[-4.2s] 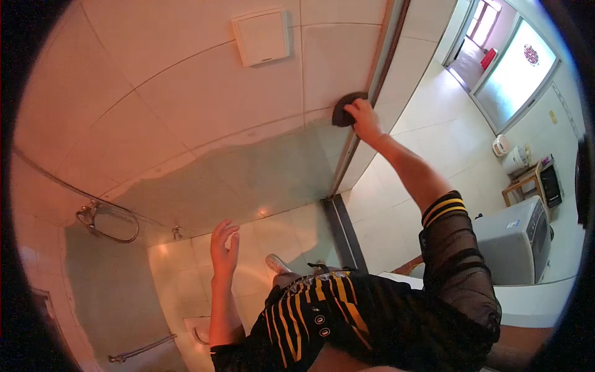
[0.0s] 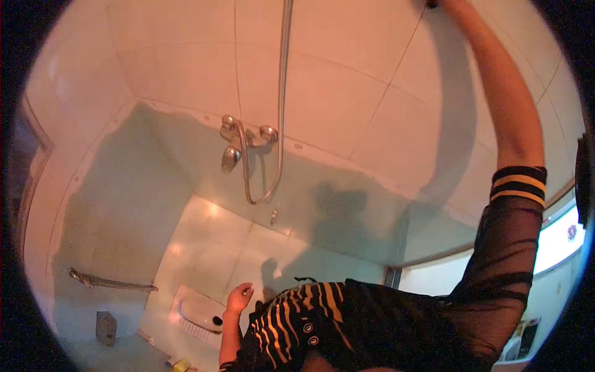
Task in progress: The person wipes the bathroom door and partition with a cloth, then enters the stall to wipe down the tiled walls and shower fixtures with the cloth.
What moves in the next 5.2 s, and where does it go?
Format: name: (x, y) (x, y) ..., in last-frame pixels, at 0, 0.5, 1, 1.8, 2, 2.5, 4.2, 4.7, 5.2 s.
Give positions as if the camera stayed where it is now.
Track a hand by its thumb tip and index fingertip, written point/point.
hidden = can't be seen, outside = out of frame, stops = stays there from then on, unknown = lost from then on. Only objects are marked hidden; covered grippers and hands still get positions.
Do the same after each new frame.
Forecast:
dark cleaning cloth: (432, 4) (325, 104) (325, 61) (360, 72) (323, 137) (435, 209) (466, 231) (444, 237) (356, 191)
left hand: (252, 290)/(249, 285) (259, 288)/(258, 282) (260, 296)/(258, 290) (253, 288)/(253, 283) (254, 289)/(255, 283) (263, 293)/(262, 288) (327, 275)/(325, 270) (322, 292)/(319, 288) (267, 287)/(266, 281)
right hand: outside (338, 116)/(327, 113) (307, 18)/(289, 7) (354, 41)/(340, 28) (328, 150)/(318, 145) (439, 216)/(441, 205) (481, 229)/(477, 231) (455, 227)/(453, 229) (369, 175)/(367, 181)

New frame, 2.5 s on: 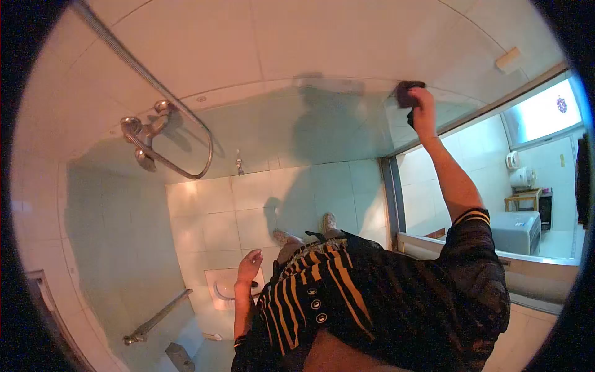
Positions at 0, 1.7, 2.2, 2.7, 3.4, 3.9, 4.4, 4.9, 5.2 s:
dark cleaning cloth: (407, 96) (453, 108) (429, 120) (295, 112) (133, 113) (128, 146) (115, 184) (130, 135) (123, 127)
left hand: (262, 257)/(259, 251) (311, 212)/(308, 206) (316, 231)/(312, 227) (260, 252)/(257, 246) (220, 276)/(218, 270) (142, 234)/(147, 229) (114, 194)/(125, 186) (129, 154)/(128, 136) (123, 149)/(123, 133)
right hand: (416, 103)/(413, 90) (469, 105)/(465, 106) (438, 107)/(436, 108) (301, 86)/(303, 94) (110, 95)/(124, 85) (109, 81)/(105, 90) (120, 198)/(120, 191) (132, 137)/(134, 118) (134, 136)/(137, 120)

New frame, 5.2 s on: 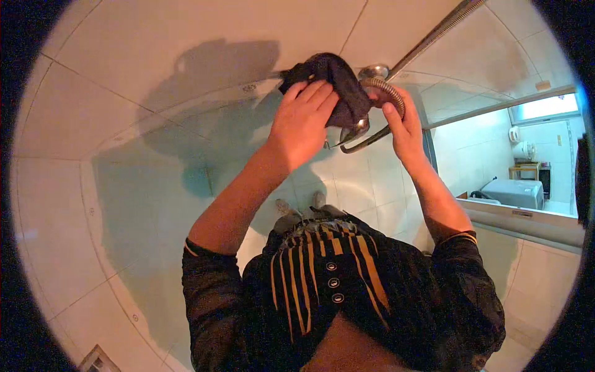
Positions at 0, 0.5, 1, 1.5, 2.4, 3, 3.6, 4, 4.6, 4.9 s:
dark cleaning cloth: (330, 86) (336, 83) (356, 176) (438, 96) (378, 104) (381, 121) (414, 126) (341, 123) (488, 111) (398, 77)
left hand: (323, 118)/(331, 95) (331, 115)/(339, 89) (354, 194)/(344, 169) (376, 173)/(379, 163) (332, 171)/(334, 162) (343, 154)/(336, 132) (347, 150)/(349, 141) (350, 152)/(348, 145) (317, 165)/(316, 153) (326, 174)/(327, 164)
right hand: (384, 105)/(382, 85) (385, 105)/(380, 91) (400, 191)/(394, 163) (440, 120)/(438, 95) (399, 110)/(388, 90) (385, 121)/(373, 103) (425, 117)/(413, 107) (403, 144)/(390, 124) (513, 99)/(502, 79) (416, 77)/(403, 59)

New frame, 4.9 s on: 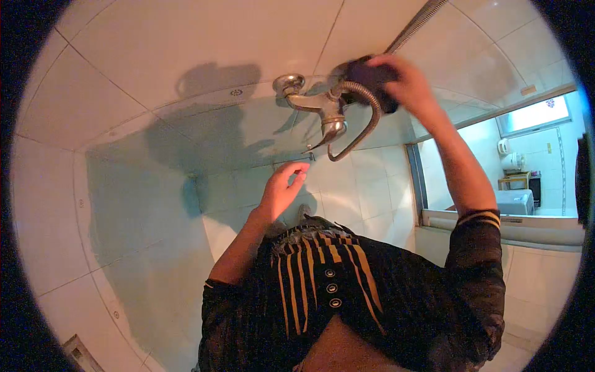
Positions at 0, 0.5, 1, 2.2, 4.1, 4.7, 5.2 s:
dark cleaning cloth: (369, 82) (402, 49) outside hidden hidden (30, 120) (59, 138)
left hand: (303, 176)/(305, 166) (301, 179)/(303, 172) (302, 184)/(303, 178) (207, 230)/(207, 223) (199, 237)/(200, 232) unknown
right hand: (387, 81)/(374, 65) (431, 34)/(425, 14) outside unknown

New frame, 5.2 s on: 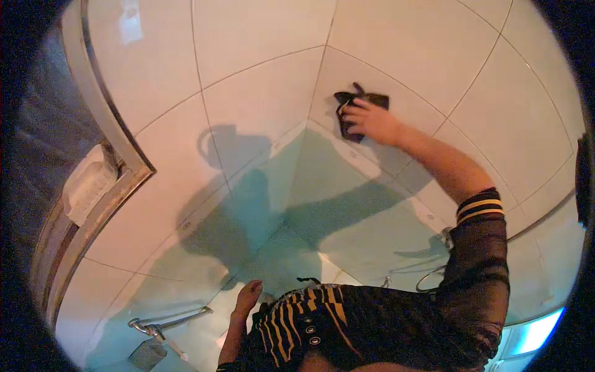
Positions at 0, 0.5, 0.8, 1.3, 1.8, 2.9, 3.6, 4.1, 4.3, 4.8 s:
dark cleaning cloth: (357, 112) (338, 108) (327, 106) (326, 72) (220, 105) (216, 131) (173, 209) (100, 279) (127, 229) (91, 302)
left hand: (262, 286)/(260, 282) (268, 287)/(265, 282) (261, 295)/(258, 291) (255, 294)/(253, 289) (258, 290)/(254, 284) (227, 278)/(228, 272) (202, 206)/(172, 199) (105, 275)/(92, 283) (145, 236)/(128, 238) (94, 306)/(86, 313)
right hand: (362, 126)/(353, 124) outside (328, 127)/(326, 123) (327, 73)/(329, 60) (231, 118)/(213, 117) (215, 152)/(210, 130) (221, 217)/(206, 205) (296, 249)/(293, 249) (287, 258)/(284, 258) (288, 265)/(287, 262)

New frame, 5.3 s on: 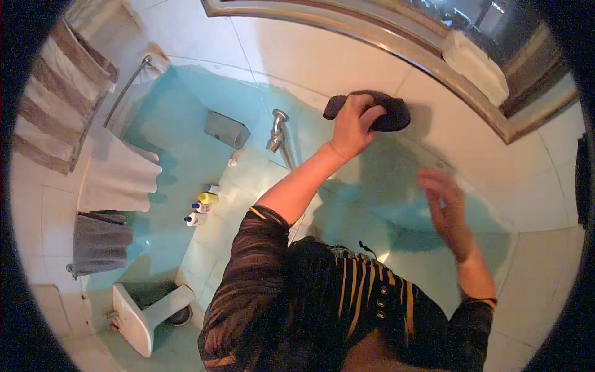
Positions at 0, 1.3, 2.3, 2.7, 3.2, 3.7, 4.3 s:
dark cleaning cloth: (374, 111) (163, 45) (207, 77) (181, 66) (238, 105) (228, 76) (294, 98)
left hand: (370, 121)/(373, 103) (163, 44)/(159, 48) (209, 71)/(204, 74) (183, 63)/(180, 63) (240, 100)/(238, 99) (237, 70)/(227, 73) (311, 104)/(289, 98)
right hand: (425, 192)/(419, 181) (351, 42)/(307, 19) (351, 38)/(302, 19) (361, 38)/(321, 23) (361, 37)/(316, 22) (318, 34)/(289, 20) (339, 54)/(307, 33)

